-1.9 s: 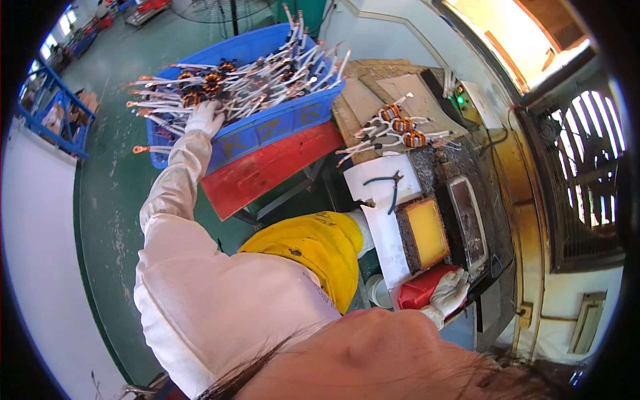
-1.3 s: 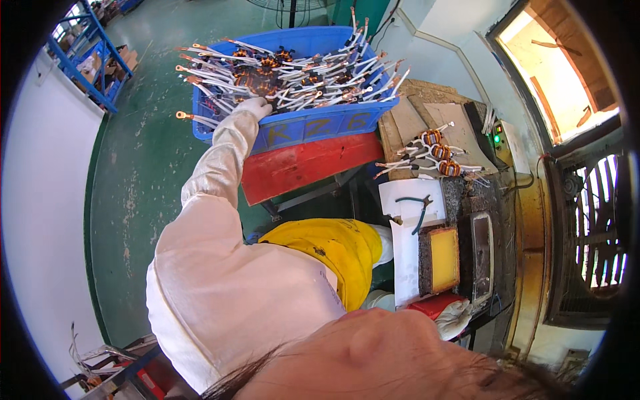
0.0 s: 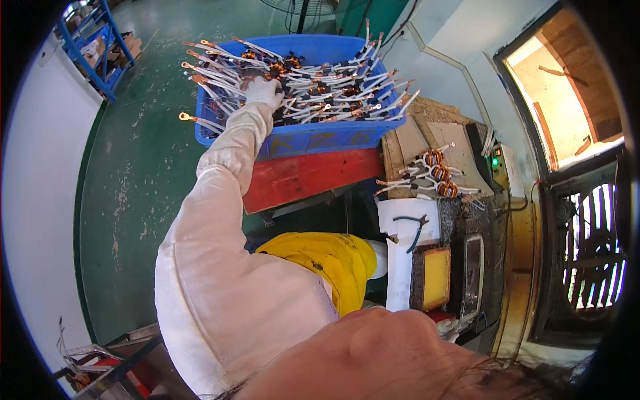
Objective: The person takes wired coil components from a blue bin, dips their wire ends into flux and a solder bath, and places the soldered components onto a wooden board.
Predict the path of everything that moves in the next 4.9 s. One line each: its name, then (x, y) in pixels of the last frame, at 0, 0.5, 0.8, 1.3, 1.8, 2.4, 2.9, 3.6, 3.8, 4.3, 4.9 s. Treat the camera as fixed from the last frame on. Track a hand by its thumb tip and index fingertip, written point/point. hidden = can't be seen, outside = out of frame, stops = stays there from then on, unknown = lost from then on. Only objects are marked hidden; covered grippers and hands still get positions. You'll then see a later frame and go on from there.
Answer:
copper coil with white leads: (275, 73) (267, 68) (332, 147) (376, 254) (395, 289) (383, 291) (379, 294) (385, 309) (394, 314) (451, 339) (462, 326)
left hand: (282, 94)/(279, 88) (283, 66)/(278, 59) (350, 172)/(357, 164) (382, 275)/(388, 278) (378, 222)/(384, 215) (384, 249)/(389, 247) (374, 198)/(370, 208) (370, 186)/(370, 212) (362, 202)/(365, 224) (363, 218)/(369, 236) (348, 215)/(353, 227)
right hand: (457, 337)/(458, 324) (464, 320)/(464, 313) (431, 271)/(450, 259) (361, 270)/(377, 258) (378, 288)/(392, 287) (368, 291)/(390, 287) (364, 295)/(387, 290) (373, 314)/(395, 307) (379, 319)/(403, 314) (436, 343)/(458, 341) (450, 329)/(470, 327)

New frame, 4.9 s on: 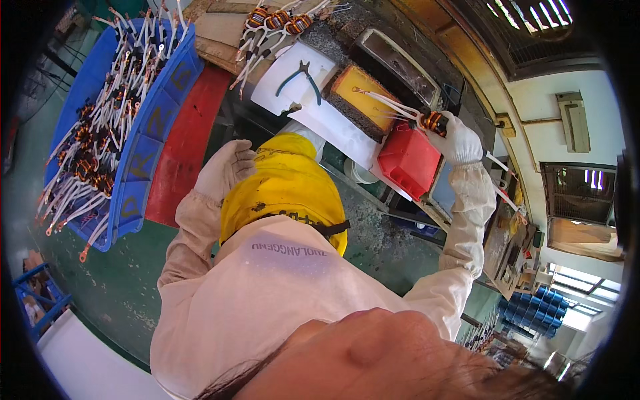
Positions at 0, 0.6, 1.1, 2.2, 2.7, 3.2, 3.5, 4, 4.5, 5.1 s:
copper coil with white leads: (434, 123) (431, 123) (441, 128) (437, 120) (436, 119) (437, 116) (438, 115) (437, 113) stops
left hand: (232, 143)/(248, 145) (239, 143)/(254, 144) (246, 144)/(261, 146) (311, 152)/(322, 162) (305, 147)/(319, 158) (306, 147)/(319, 158) (306, 147)/(320, 158) (306, 147)/(320, 157) (307, 145)/(321, 156) (312, 147)/(326, 158)
right hand: (426, 132)/(444, 115) (423, 131)/(440, 115) (434, 136)/(450, 121) (431, 124)/(444, 123) (431, 126)/(442, 123) (433, 122)/(444, 122) (434, 121)/(443, 125) (434, 119)/(441, 122) (433, 118)/(441, 119) (432, 113)/(439, 115)

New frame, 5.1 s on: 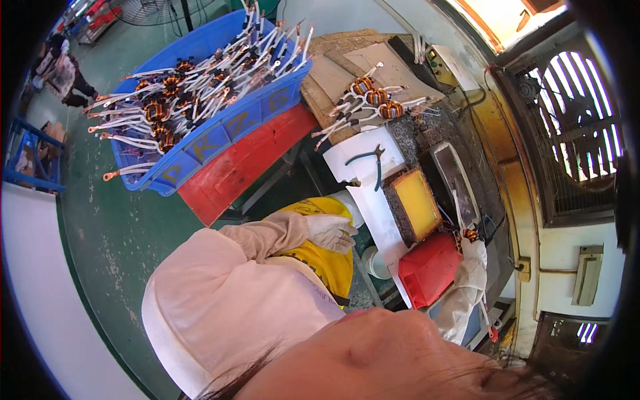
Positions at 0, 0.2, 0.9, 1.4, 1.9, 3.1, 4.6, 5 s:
right hand: (464, 237)/(469, 241) (463, 236)/(465, 244) (464, 239)/(468, 246) (464, 239)/(468, 246) (464, 239)/(468, 245) (463, 239)/(467, 242) (456, 244)/(463, 257) (458, 239)/(463, 253)

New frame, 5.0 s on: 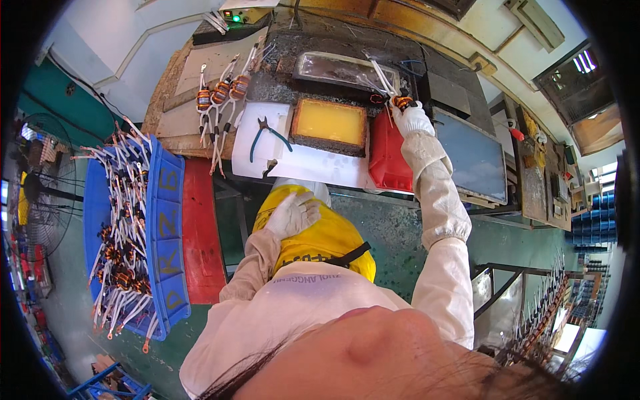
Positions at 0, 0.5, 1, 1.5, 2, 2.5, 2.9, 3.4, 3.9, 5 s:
copper coil with white leads: (403, 103) (403, 101) (405, 104) (408, 112) (405, 111) (409, 111) (410, 108) (350, 101) (248, 109) (215, 98)
left hand: (296, 193)/(313, 195) (296, 192)/(314, 195) (296, 192)/(313, 196) (294, 192)/(313, 195) (294, 189)/(310, 191) (304, 185)/(318, 190) (313, 189)/(324, 197) (331, 114)/(344, 116) (251, 101)/(252, 100) (237, 95)/(214, 99)
right hand: (395, 106)/(414, 110) (393, 106)/(413, 108) (398, 107)/(417, 111) (399, 119)/(414, 115) (398, 115)/(411, 110) (400, 112)/(413, 106) (401, 111)/(412, 106) (357, 98)/(355, 103) (328, 117)/(325, 110) (399, 128)/(396, 130)

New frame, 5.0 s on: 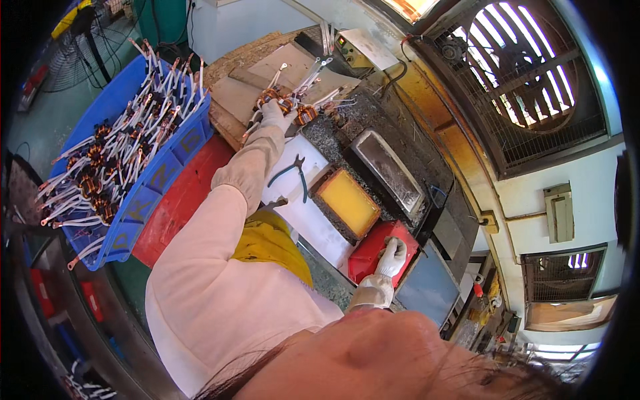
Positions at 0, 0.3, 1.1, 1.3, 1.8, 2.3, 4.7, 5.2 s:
copper coil with white leads: (280, 104) (276, 106) (269, 116) stops
left hand: (296, 115)/(276, 101) (290, 126)/(270, 103) (156, 159)/(151, 149) (113, 183)/(103, 174) (125, 195)/(128, 195) (124, 194)/(124, 192) (114, 212)/(114, 212) unknown

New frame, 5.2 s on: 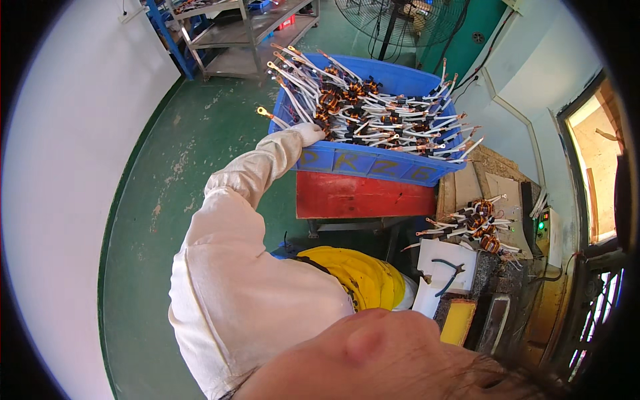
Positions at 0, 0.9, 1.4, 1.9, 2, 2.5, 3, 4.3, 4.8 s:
copper coil with white leads: (329, 98) (329, 98) (324, 104) (333, 107) (338, 104) (411, 211) (405, 305) (394, 318) (402, 322)

